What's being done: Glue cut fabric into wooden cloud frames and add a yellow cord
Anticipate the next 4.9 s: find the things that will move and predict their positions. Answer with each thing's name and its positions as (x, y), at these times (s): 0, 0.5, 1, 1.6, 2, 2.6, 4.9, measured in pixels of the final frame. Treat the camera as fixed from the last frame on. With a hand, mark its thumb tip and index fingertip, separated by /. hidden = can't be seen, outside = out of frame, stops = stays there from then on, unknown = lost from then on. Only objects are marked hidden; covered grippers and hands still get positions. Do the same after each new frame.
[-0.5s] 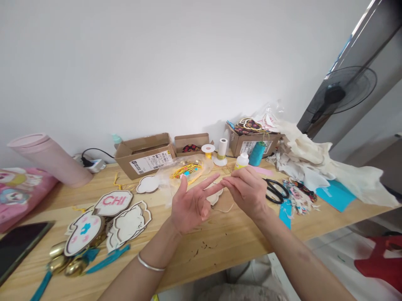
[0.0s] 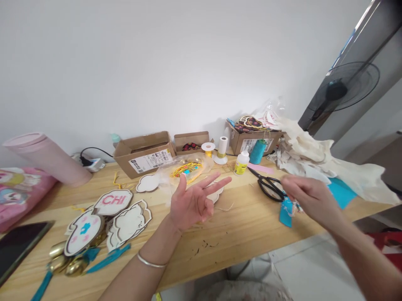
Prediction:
left hand: (182, 170)/(221, 174) (194, 173)/(199, 176) (198, 173)/(212, 174) (206, 176)/(211, 188) (210, 178)/(215, 176) (203, 175)/(211, 188) (205, 201)/(207, 181)

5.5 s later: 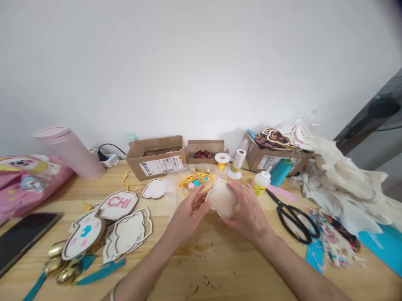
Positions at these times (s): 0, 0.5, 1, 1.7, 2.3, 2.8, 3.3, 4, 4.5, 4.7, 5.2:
wooden cloud frame with beige fabric: (222, 198) (217, 201) (215, 231) (215, 235) stops
length of yellow cord: hidden hidden hidden (200, 177) (223, 64) (251, 126) (268, 264) (259, 241) (259, 241) (261, 243) (245, 284)
small red bead: hidden hidden hidden hidden hidden hidden (194, 202) (195, 201) (192, 182) (199, 179) (199, 179)
left hand: (210, 201)/(208, 185) (203, 202)/(206, 194) (206, 210)/(200, 225) (198, 202)/(202, 199) (200, 185)/(200, 184) (252, 144)/(259, 159) (179, 276)/outside (195, 202)/(196, 203) (196, 181)/(196, 182) (196, 177)/(199, 174) (233, 255)/(237, 269)
right hand: (224, 215)/(226, 186) (231, 202)/(226, 197) (222, 214)/(222, 221) (208, 175)/(214, 178) outside unknown

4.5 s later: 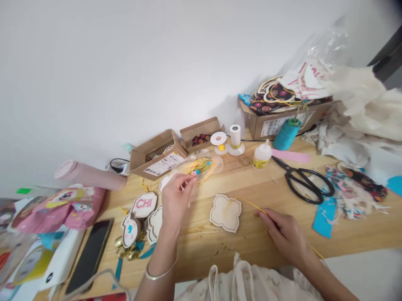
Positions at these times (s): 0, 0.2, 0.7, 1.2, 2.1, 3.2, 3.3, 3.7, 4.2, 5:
wooden cloud frame with beige fabric: (225, 212) (225, 212) (225, 212) (225, 212) (230, 215) (222, 198) (222, 196) (217, 187) (217, 190) (218, 192)
length of yellow cord: (264, 213) (266, 215) (250, 253) (253, 248) (249, 212) (267, 229) (269, 227) (264, 225) (271, 229) (269, 226)
small red bead: (194, 174) (201, 168) stops
left hand: (195, 175)/(196, 174) (194, 171)/(197, 165) (233, 240)/(243, 243) (245, 257)/(248, 272) (232, 235)/(217, 206) (214, 188)/(216, 181) (213, 184)/(216, 179) (202, 183)/(208, 176) (208, 186)/(210, 177) (208, 185)/(210, 178)
right hand: (261, 214)/(255, 218) (263, 215)/(256, 219) (251, 258)/(253, 265) (232, 244)/(230, 250) (242, 210)/(238, 203) (234, 186)/(230, 184) (226, 185)/(223, 181) (223, 181)/(221, 177) (234, 172)/(227, 167) (232, 171)/(229, 172)

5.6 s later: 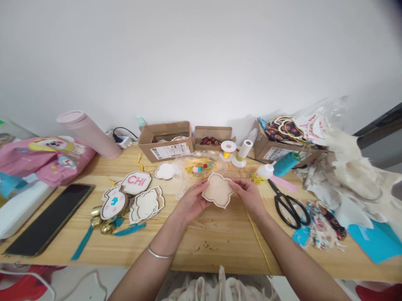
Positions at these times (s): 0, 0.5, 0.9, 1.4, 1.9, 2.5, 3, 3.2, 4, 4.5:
wooden cloud frame with beige fabric: (218, 190) (211, 184) (211, 184) (220, 189) (215, 179) (214, 191) (206, 181) (197, 177) stops
left hand: (210, 182)/(214, 179) (197, 173)/(208, 171) (197, 173)/(208, 171) (213, 187)/(214, 178) (211, 184)/(209, 172) (210, 180)/(207, 176) (207, 183)/(212, 176) (204, 186)/(210, 176) stops
right hand: (230, 182)/(228, 183) (228, 194)/(220, 193) (227, 195)/(219, 193) (239, 182)/(233, 176) (229, 183)/(228, 183) (227, 187)/(227, 189) (244, 188)/(233, 189) (243, 184)/(233, 187) (238, 182)/(235, 177) (237, 182)/(235, 177)

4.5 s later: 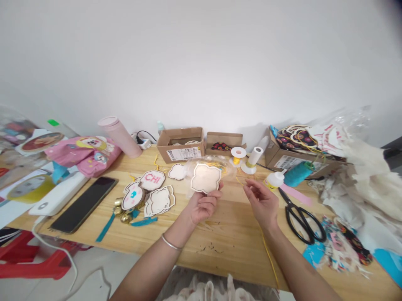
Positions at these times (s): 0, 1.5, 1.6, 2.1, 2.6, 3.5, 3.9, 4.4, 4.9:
wooden cloud frame with beige fabric: (206, 179) (211, 182) (211, 182) (212, 185) (226, 192) (227, 186) (227, 185) (220, 184) (224, 187)
length of yellow cord: (264, 241) (268, 245) (267, 245) (267, 246) (272, 244) (266, 241) stops
left hand: (212, 189)/(218, 181) (218, 191)/(227, 186) (218, 190)/(228, 186) (221, 190)/(230, 187) (224, 189)/(228, 184) (223, 187)/(218, 175) (218, 181)/(218, 174) (209, 176)/(212, 172) (213, 180)/(220, 178)
right hand: (245, 186)/(244, 181) (244, 188)/(241, 183) (243, 188)/(241, 184) (242, 189)/(239, 184) (249, 195)/(253, 186) (248, 183)/(248, 178) (248, 183)/(248, 178) (239, 187)/(239, 184) (243, 187)/(244, 183)

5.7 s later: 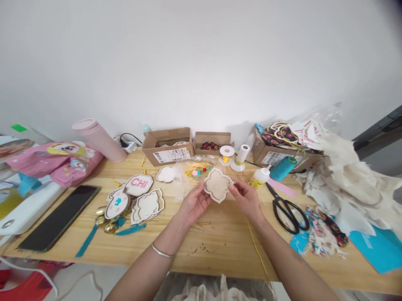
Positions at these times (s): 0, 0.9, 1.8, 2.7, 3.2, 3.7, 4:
wooden cloud frame with beige fabric: (217, 185) (223, 192) (217, 188) (218, 189) (211, 194) (218, 185) (215, 194)
length of yellow cord: (254, 237) (249, 239) (244, 236) (241, 234) (240, 232) (246, 237) (246, 237)
left hand: (205, 182)/(209, 179) (209, 188)/(211, 181) (206, 185)/(207, 188) (207, 188)/(206, 189) (195, 179)/(205, 174) (208, 186)/(206, 181) (211, 188)/(213, 182)
right hand: (229, 184)/(226, 183) (218, 199)/(223, 206) (215, 195)/(222, 208) (214, 197)/(221, 207) (223, 184)/(229, 195) (234, 183)/(235, 192) (228, 190)/(231, 197)

